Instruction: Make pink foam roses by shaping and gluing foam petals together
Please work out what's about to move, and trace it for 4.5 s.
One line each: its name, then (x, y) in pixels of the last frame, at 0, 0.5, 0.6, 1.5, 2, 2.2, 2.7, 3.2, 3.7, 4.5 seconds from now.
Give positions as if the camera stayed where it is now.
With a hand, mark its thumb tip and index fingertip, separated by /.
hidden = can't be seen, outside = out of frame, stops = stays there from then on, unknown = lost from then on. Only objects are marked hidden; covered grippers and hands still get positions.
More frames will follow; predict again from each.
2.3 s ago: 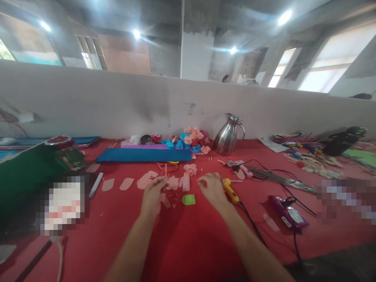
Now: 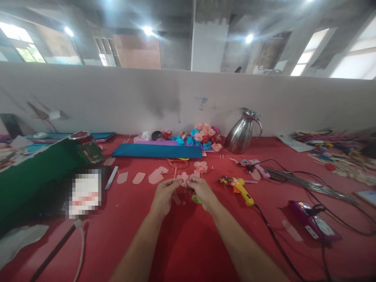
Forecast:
thin stick with pink foam tip: (175, 174) (161, 174) (161, 176) (169, 173) (178, 173) (180, 173) (183, 178) (184, 180) (185, 183) (188, 181)
pink foam petal: hidden hidden hidden (183, 183) (190, 178) (192, 177) (186, 179) (185, 179) (187, 180) (190, 180)
left hand: (183, 181)/(183, 183) (168, 177)/(167, 179) (170, 180)/(169, 180) (178, 180)/(178, 182) (178, 177)/(181, 178) (181, 178)/(182, 178) (185, 181)/(183, 178) (184, 182)/(183, 182) (187, 183)/(185, 186) (189, 185)/(189, 189)
right hand: (185, 180)/(186, 187) (188, 187)/(187, 183) (180, 196)/(181, 196) (182, 182)/(184, 186) (190, 178)/(190, 178) (194, 174)/(195, 173) (188, 176)/(188, 177) (188, 177)/(190, 177) stops

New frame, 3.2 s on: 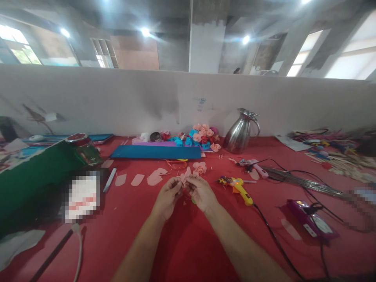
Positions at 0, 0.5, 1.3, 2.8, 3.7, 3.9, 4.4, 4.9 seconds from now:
left hand: (184, 183)/(182, 183) (186, 184)/(185, 187) (189, 186)/(188, 190) (183, 183)/(184, 183) (181, 183)/(182, 183) (181, 182)/(183, 182) (181, 183)/(181, 181) (181, 184)/(179, 187)
right hand: (187, 178)/(189, 178) (188, 177)/(188, 180) (190, 177)/(190, 179) (184, 185)/(187, 183) (180, 187)/(179, 189) (180, 187)/(180, 189) (179, 188)/(179, 190) (178, 189)/(177, 194)

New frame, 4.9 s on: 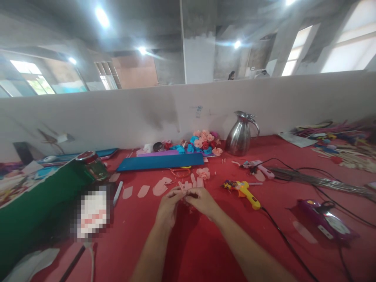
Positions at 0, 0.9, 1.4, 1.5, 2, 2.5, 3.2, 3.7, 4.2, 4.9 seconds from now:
right hand: (184, 198)/(183, 202) (189, 196)/(187, 203) (187, 196)/(186, 195) (187, 196)/(186, 195) (185, 195)/(186, 195) (184, 194)/(185, 197) (187, 195)/(187, 196) (185, 196)/(184, 199) (185, 196)/(185, 204) (184, 198)/(184, 204)

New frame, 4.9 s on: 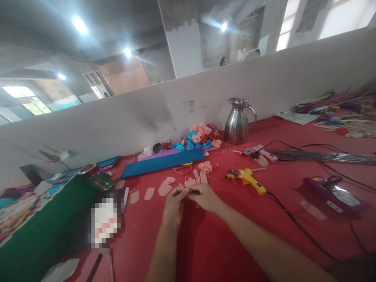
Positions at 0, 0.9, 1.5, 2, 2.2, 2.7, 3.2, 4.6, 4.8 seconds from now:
left hand: (189, 189)/(186, 192) (188, 189)/(188, 186) (187, 187)/(187, 186) (192, 186)/(192, 185) (195, 187)/(195, 185) (196, 190)/(194, 187) stops
right hand: (188, 195)/(189, 200) (188, 192)/(186, 193) (186, 191)/(187, 193) (190, 186)/(191, 183) (190, 185)/(190, 186) (193, 182)/(193, 184) (193, 181)/(194, 184) (192, 184)/(192, 184) (193, 186)/(190, 181)

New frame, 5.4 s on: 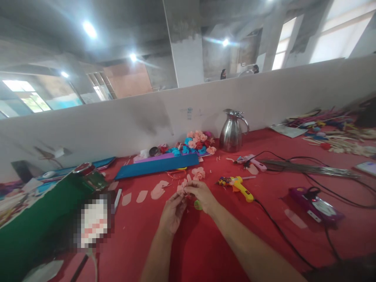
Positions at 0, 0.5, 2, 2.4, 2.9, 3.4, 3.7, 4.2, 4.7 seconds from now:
left hand: (186, 195)/(184, 193) (187, 195)/(185, 193) (183, 192)/(182, 189) (177, 191)/(177, 190) (180, 193)/(175, 187) (180, 194)/(176, 189) (179, 193)/(175, 189) (182, 194)/(180, 190) (182, 194)/(179, 190)
right hand: (184, 189)/(185, 190) (188, 187)/(187, 187) (182, 194)/(182, 197) (181, 198)/(181, 199) (181, 196)/(182, 198) (183, 199)/(184, 199) (182, 199)/(182, 200) (182, 193)/(183, 192) (183, 191)/(182, 192)

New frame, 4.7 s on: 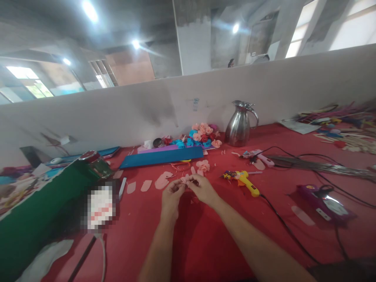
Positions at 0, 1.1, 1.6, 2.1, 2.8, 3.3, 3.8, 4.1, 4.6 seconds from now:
yellow hot glue gun: (244, 179) (244, 179) (244, 179) (242, 188) (237, 203) (223, 198) (225, 192) (223, 184) (217, 193)
thin stick with pink foam tip: (184, 184) (182, 187) (183, 185) (187, 188) (199, 199) (195, 191) (195, 192) (190, 187) (187, 190)
pink foam petal: (185, 183) (182, 186) (181, 182) (183, 184) (194, 192) (193, 187) (194, 189) (189, 186) (186, 188)
left hand: (186, 184)/(183, 181) (183, 183)/(179, 181) (183, 183)/(180, 181) (186, 185)/(183, 183) (195, 193)/(193, 192) (196, 189)/(192, 186) (199, 190)/(199, 189) (192, 188)/(193, 186) (191, 187)/(192, 189)
right hand: (187, 182)/(186, 183) (186, 188)/(184, 191) (221, 179)/(218, 178) unknown

